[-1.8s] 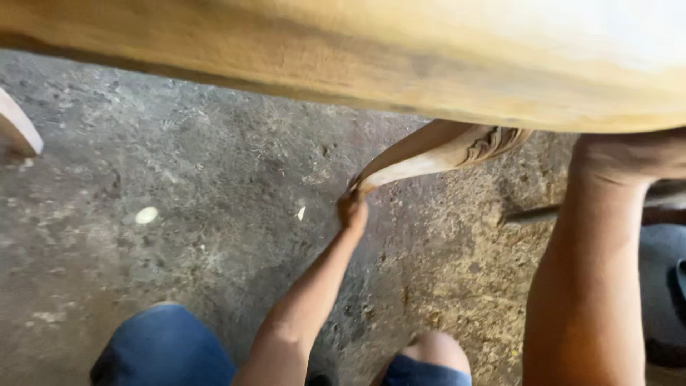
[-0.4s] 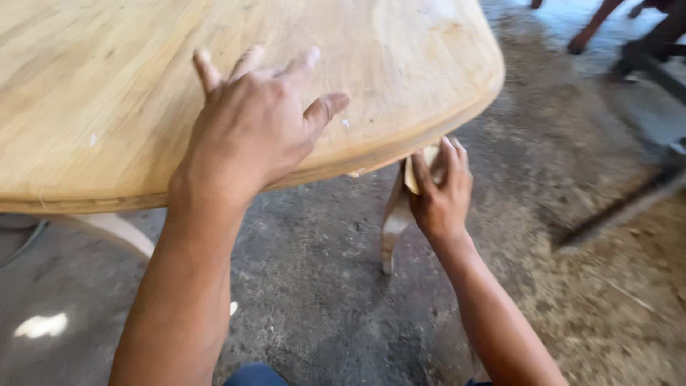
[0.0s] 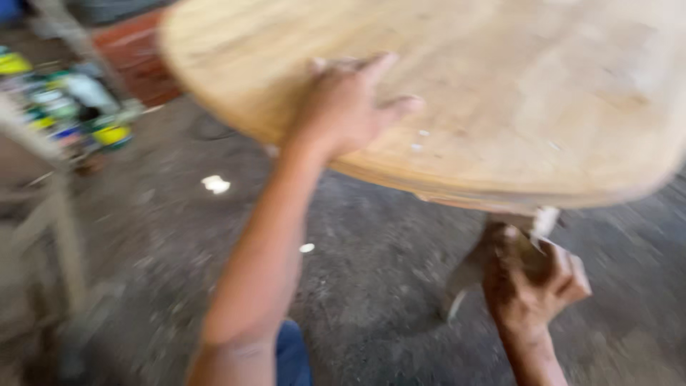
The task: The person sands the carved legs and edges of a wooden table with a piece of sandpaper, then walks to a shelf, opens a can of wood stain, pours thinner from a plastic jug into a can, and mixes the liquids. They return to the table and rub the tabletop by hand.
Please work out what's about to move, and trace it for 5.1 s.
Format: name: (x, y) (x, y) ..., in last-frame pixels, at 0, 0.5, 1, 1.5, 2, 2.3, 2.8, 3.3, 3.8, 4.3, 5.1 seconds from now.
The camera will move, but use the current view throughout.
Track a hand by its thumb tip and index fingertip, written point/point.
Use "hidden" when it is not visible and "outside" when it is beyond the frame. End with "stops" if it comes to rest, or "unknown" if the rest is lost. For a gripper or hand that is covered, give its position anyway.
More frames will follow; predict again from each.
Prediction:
piece of sandpaper: (533, 253) (515, 218) (514, 232) (522, 231) (530, 229) (524, 233) (541, 79) (495, 160) hidden hidden hidden
blue cloth: hidden hidden hidden hidden hidden hidden hidden hidden outside outside (80, 56)
left hand: (422, 105)/(392, 52) (410, 92)/(360, 58) (409, 93)/(379, 48) (460, 90)/(434, 57) (466, 104)/(438, 73) (469, 98)/(435, 61) (450, 113)/(427, 73) (290, 293)/(282, 310) (165, 190)/(186, 196) (55, 115)/(62, 131) (57, 102)/(63, 108)
right hand: (499, 232)/(508, 210) (493, 227)/(505, 207) (506, 234)/(507, 217) (506, 247)/(507, 236) (506, 233)/(511, 211) (500, 233)/(507, 212) (521, 103)/(532, 79) (466, 162)/(492, 129) (188, 165)/(185, 130) (154, 108)/(169, 104) unknown

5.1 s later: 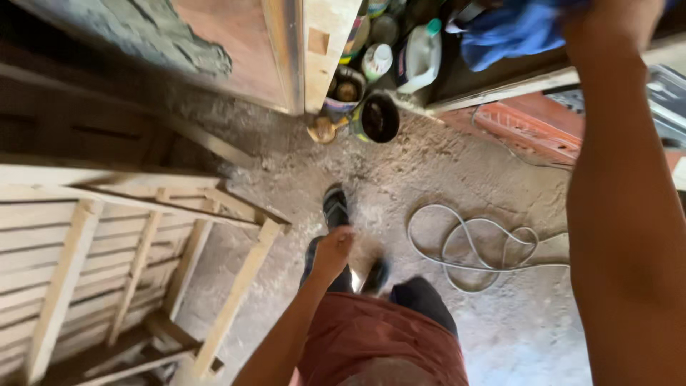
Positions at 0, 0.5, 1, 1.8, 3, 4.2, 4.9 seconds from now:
blue cloth: (457, 158) (432, 210) (409, 231) outside outside stops
rectangular wood finish can with gold top: hidden (478, 9) (478, 9) (478, 9) (478, 9) outside (478, 17)
left hand: (354, 234)/(353, 229) (416, 206)/(414, 194) (414, 244)/(394, 233) (375, 118)/(364, 104) (392, 120)/(384, 102) (403, 120)/(395, 101) (412, 120)/(403, 100)

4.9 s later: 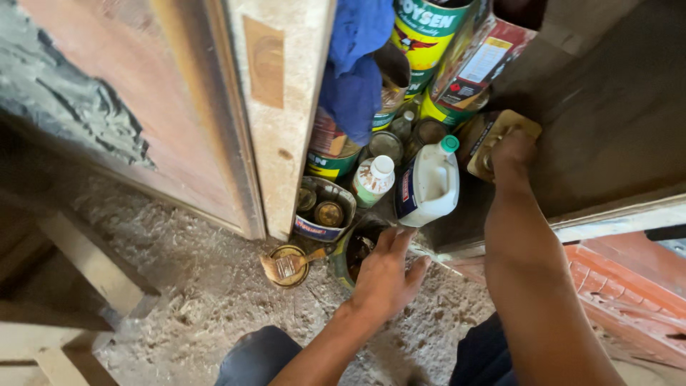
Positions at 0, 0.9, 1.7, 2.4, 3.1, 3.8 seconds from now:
rectangular wood finish can with gold top: (497, 145) hidden (547, 328) (445, 336) (447, 346) (444, 348)
small metal screw cap: hidden hidden (604, 366) (439, 340) (428, 344) (428, 346)
left hand: (424, 259)/(409, 227) (360, 220)/(346, 206) (385, 220)/(375, 208) (307, 284)/(296, 242) (426, 365)/(417, 335) (437, 347)/(417, 337)

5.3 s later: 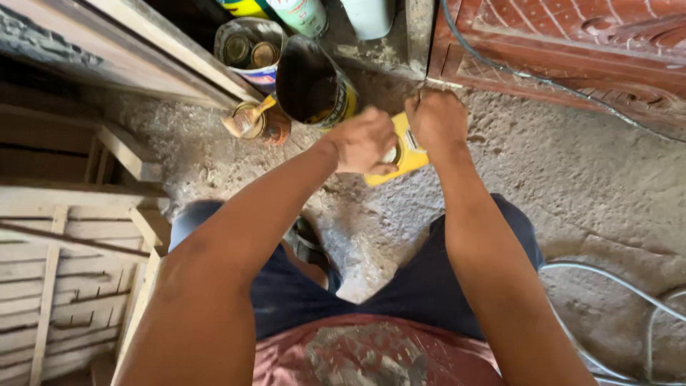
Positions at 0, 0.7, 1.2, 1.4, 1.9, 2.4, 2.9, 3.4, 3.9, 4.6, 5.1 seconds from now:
rectangular wood finish can with gold top: (399, 150) (400, 148) (400, 146) (397, 147) (403, 146) (421, 148) (401, 142) stops
small metal screw cap: (388, 153) (388, 149) (383, 148) (353, 128) (332, 182) (343, 203) stops
small round brown can: (259, 123) (259, 123) (259, 123) (259, 123) (259, 123) (259, 123) (264, 119) (284, 148) (315, 181) (318, 160) (317, 159)
round gold can lid: (248, 120) (248, 120) (248, 120) (248, 120) (248, 120) (248, 120) (258, 117) (280, 147) (311, 182) (316, 160) (315, 158)
small paintbrush with yellow handle: (251, 115) (251, 115) (251, 115) (251, 115) (251, 115) (251, 115) (260, 109) (280, 126) (307, 159) (375, 194) (367, 190)
left hand: (394, 170)/(383, 142) (397, 157)/(385, 139) (389, 152)/(372, 142) (370, 134)/(354, 129) (332, 160)/(336, 167) (326, 165)/(321, 167) (284, 129)/(244, 85) (290, 172)/(274, 122) (310, 194)/(321, 155) (323, 182)/(324, 140) (319, 171)/(320, 140)
right hand: (405, 87)/(417, 97) (406, 88)/(420, 96) (406, 88)/(421, 96) (408, 89)/(419, 95) (415, 86)/(430, 91) (426, 91)/(441, 79) (349, 130)/(352, 117) (300, 187)/(293, 160) (325, 167)/(324, 154) (377, 208)/(389, 199) (361, 217)/(366, 212)

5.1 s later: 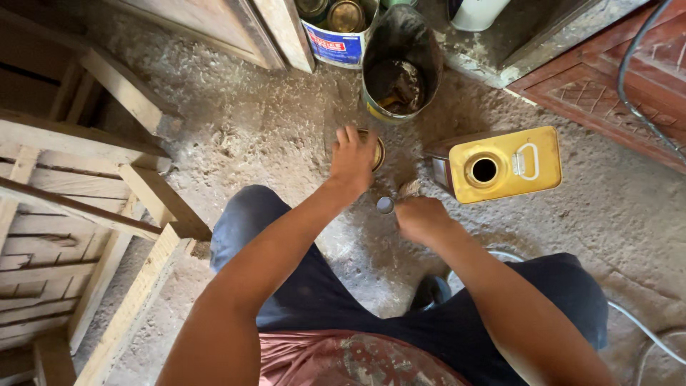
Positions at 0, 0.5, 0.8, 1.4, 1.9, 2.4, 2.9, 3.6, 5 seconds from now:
rectangular wood finish can with gold top: (499, 166) (499, 166) (499, 166) (487, 158) (452, 148) (415, 165) (414, 174) stops
round gold can lid: (368, 151) (318, 171) (336, 189) stops
small paintbrush with yellow handle: (412, 195) (421, 212) stops
left hand: (363, 165)/(373, 130) (343, 168)/(295, 154) (361, 193)/(321, 180) (463, 195)/(421, 145) (444, 177)/(407, 140) (425, 174)/(406, 165) (425, 173)/(414, 178) (413, 167)/(412, 172) (409, 163)/(413, 168)
right hand: (400, 223)/(403, 217) (421, 197)/(417, 181) (584, 132)/(582, 117) (501, 190)/(521, 120) (481, 177)/(495, 111) (445, 173)/(451, 109) (430, 167)/(434, 116) (418, 161)/(431, 110) (423, 159)/(443, 107)

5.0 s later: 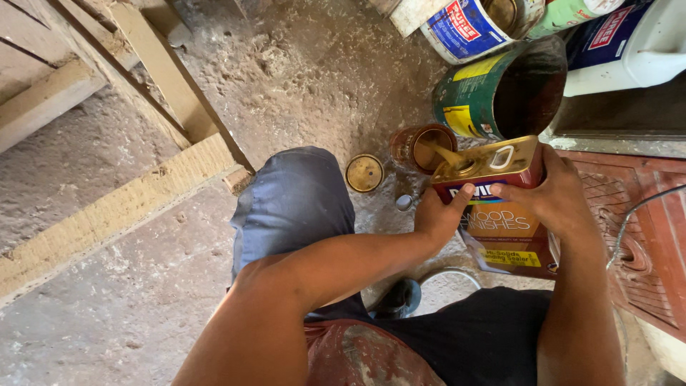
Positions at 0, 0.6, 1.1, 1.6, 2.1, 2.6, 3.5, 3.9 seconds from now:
rectangular wood finish can with gold top: (497, 206) (498, 205) (498, 204) (503, 188) (527, 188) (535, 202) (536, 205) (531, 200)
small metal screw cap: (403, 202) (403, 202) (403, 202) (403, 202) (403, 202) (419, 207) (454, 218) (534, 201)
left hand: (472, 187)/(456, 188) (471, 186)/(456, 185) (473, 188)/(458, 185) (487, 207)/(451, 190) (489, 222)/(470, 174) (463, 197)/(469, 175) (457, 229)/(472, 214) (522, 214)/(541, 198)
right hand: (493, 192)/(526, 153) (494, 191)/(524, 155) (495, 192)/(526, 150) (513, 217)/(542, 161) (527, 225)/(564, 178) (534, 244)/(567, 202) (536, 227)/(578, 185) (540, 211)/(562, 187)

